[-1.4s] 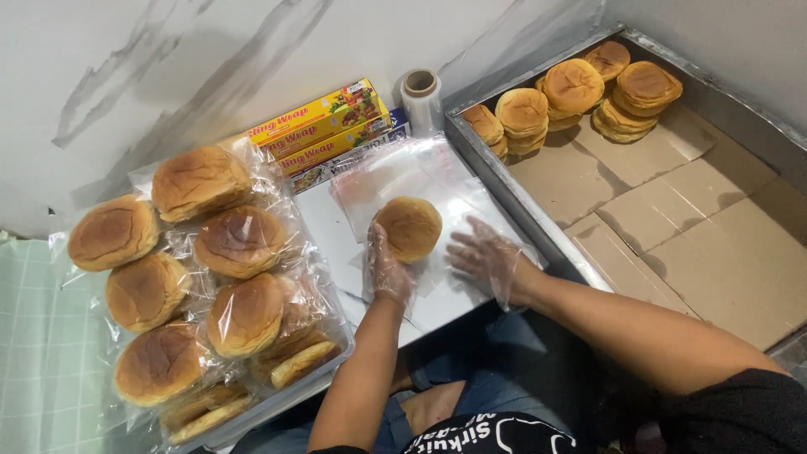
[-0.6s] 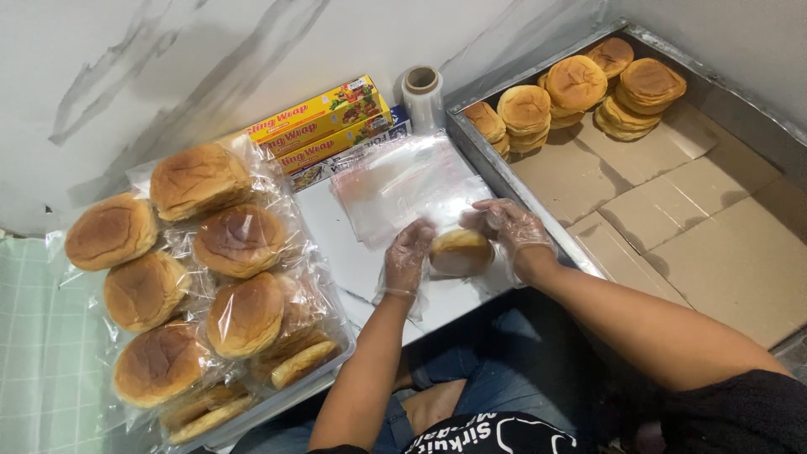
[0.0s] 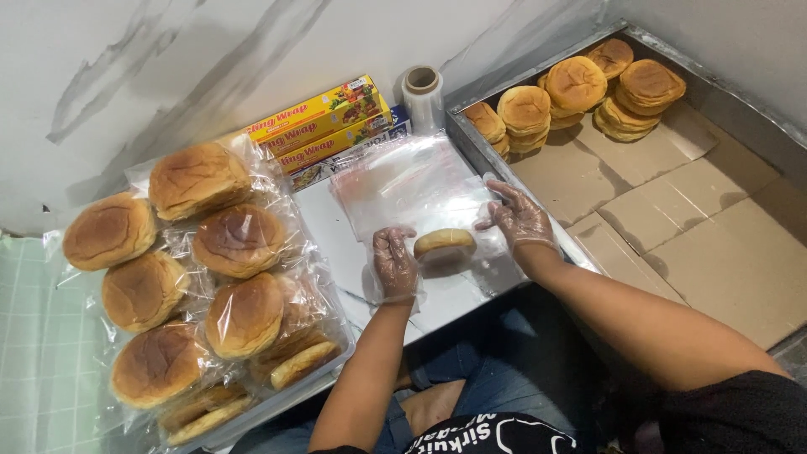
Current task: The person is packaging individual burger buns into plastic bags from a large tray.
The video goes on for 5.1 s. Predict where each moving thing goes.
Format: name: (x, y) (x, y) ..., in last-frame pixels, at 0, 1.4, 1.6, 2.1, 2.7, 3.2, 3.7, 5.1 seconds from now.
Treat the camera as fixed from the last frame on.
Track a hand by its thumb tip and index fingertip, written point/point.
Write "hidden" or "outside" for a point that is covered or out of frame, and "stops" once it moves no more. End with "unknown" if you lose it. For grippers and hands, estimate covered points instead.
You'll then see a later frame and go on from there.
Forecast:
golden burger bun: (444, 246) (434, 272) (432, 273) (450, 237) (447, 238) (407, 270) (219, 333) (225, 334)
clear plastic bag: (451, 252) (440, 269) (436, 271) (454, 241) (451, 242) (410, 271) (226, 332) (230, 333)
left hand: (394, 230)/(404, 234) (390, 249)/(398, 261) (391, 247)/(399, 259) (383, 238)/(376, 215) (457, 239)/(443, 237) (403, 312)/(384, 278) (217, 373)/(219, 321) (392, 385)/(383, 385)
right hand: (491, 206)/(488, 183) (478, 236)/(470, 230) (444, 295)/(434, 249) (469, 233)/(472, 229) (500, 199)/(480, 221) (526, 179)/(500, 200) (517, 187)/(500, 202) (505, 206)/(491, 212)

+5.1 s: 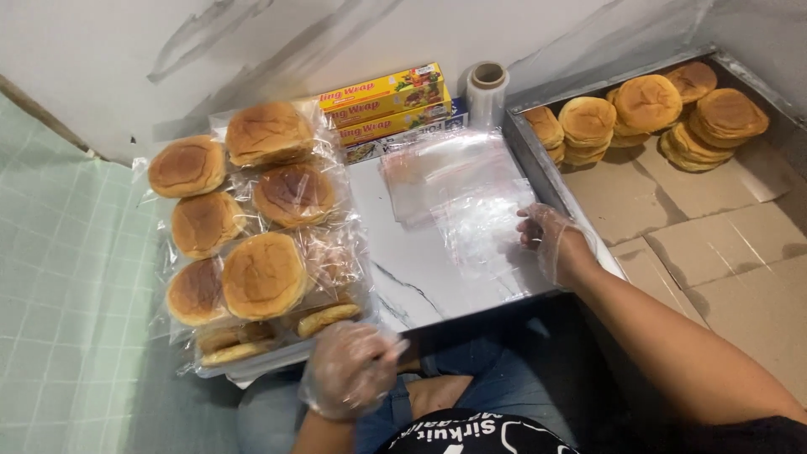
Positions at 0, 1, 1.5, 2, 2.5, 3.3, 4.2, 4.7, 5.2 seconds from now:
clear plastic bag: (485, 242) (493, 221) (478, 234) (479, 232) (488, 219) (481, 235) (487, 258) (483, 269) (486, 261)
left hand: (390, 343)/(382, 340) (486, 245)/(483, 246) (481, 263)/(460, 215) (478, 264)/(439, 198) (477, 256)/(431, 195) (480, 254)/(491, 250) (474, 231)/(471, 227) stops
right hand: (534, 208)/(520, 212) (539, 198)/(525, 202) (498, 270)/(498, 240) (507, 251)/(503, 241) (541, 198)/(535, 182) (493, 235)/(504, 200) (498, 237)/(494, 219) (498, 241)/(489, 226) (499, 240)/(497, 224)

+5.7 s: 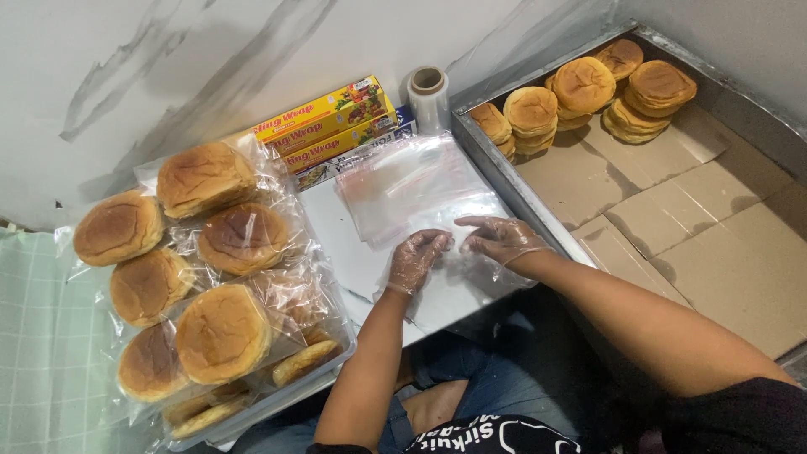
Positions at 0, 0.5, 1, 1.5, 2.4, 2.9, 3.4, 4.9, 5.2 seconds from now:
left hand: (445, 236)/(445, 233) (453, 245)/(448, 241) (446, 241)/(441, 241) (438, 237)/(428, 246) (456, 249)/(453, 241) (444, 245)/(430, 247) (434, 231)/(427, 231) (447, 240)/(455, 235) (448, 238)/(451, 239)
right hand: (468, 243)/(455, 223) (467, 262)/(459, 239) (469, 245)/(453, 225) (466, 259)/(460, 229) (462, 245)/(467, 246) (463, 237)/(459, 248) (483, 220)/(478, 205) (456, 248)/(461, 248) (456, 253)/(458, 246)

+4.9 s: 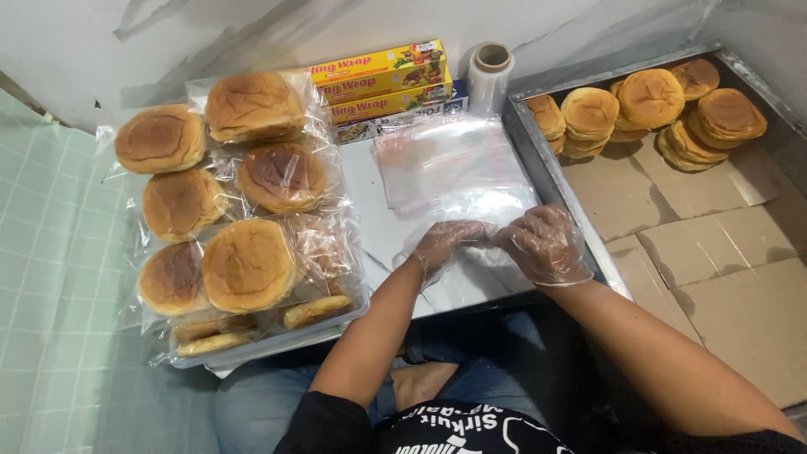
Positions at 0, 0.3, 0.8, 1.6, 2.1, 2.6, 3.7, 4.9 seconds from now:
clear plastic bag: (477, 259) (481, 259) (482, 258) (478, 258) (501, 248) (502, 244) stops
left hand: (481, 227)/(488, 224) (482, 225)/(484, 228) (479, 230)/(483, 229) (475, 220)/(486, 217) (471, 224)/(487, 215) (496, 281)/(514, 260) (528, 296)/(546, 279) (514, 247)/(522, 224)
right hand: (492, 236)/(498, 236) (491, 241)/(496, 234) (498, 242)/(499, 234) (502, 249)/(498, 241) (483, 264)/(469, 251) (493, 246)/(485, 231) (493, 256)/(479, 216) (486, 270)/(479, 231)

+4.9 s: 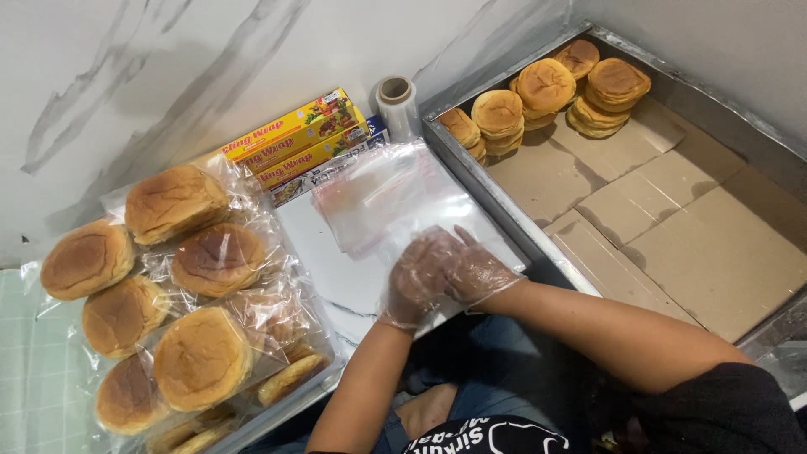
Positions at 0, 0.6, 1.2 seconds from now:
left hand: (449, 259)/(448, 236) (392, 245)/(386, 219) (386, 245)/(377, 217)
right hand: (437, 286)/(419, 252) (575, 93)/(574, 89) (560, 81)/(557, 82)

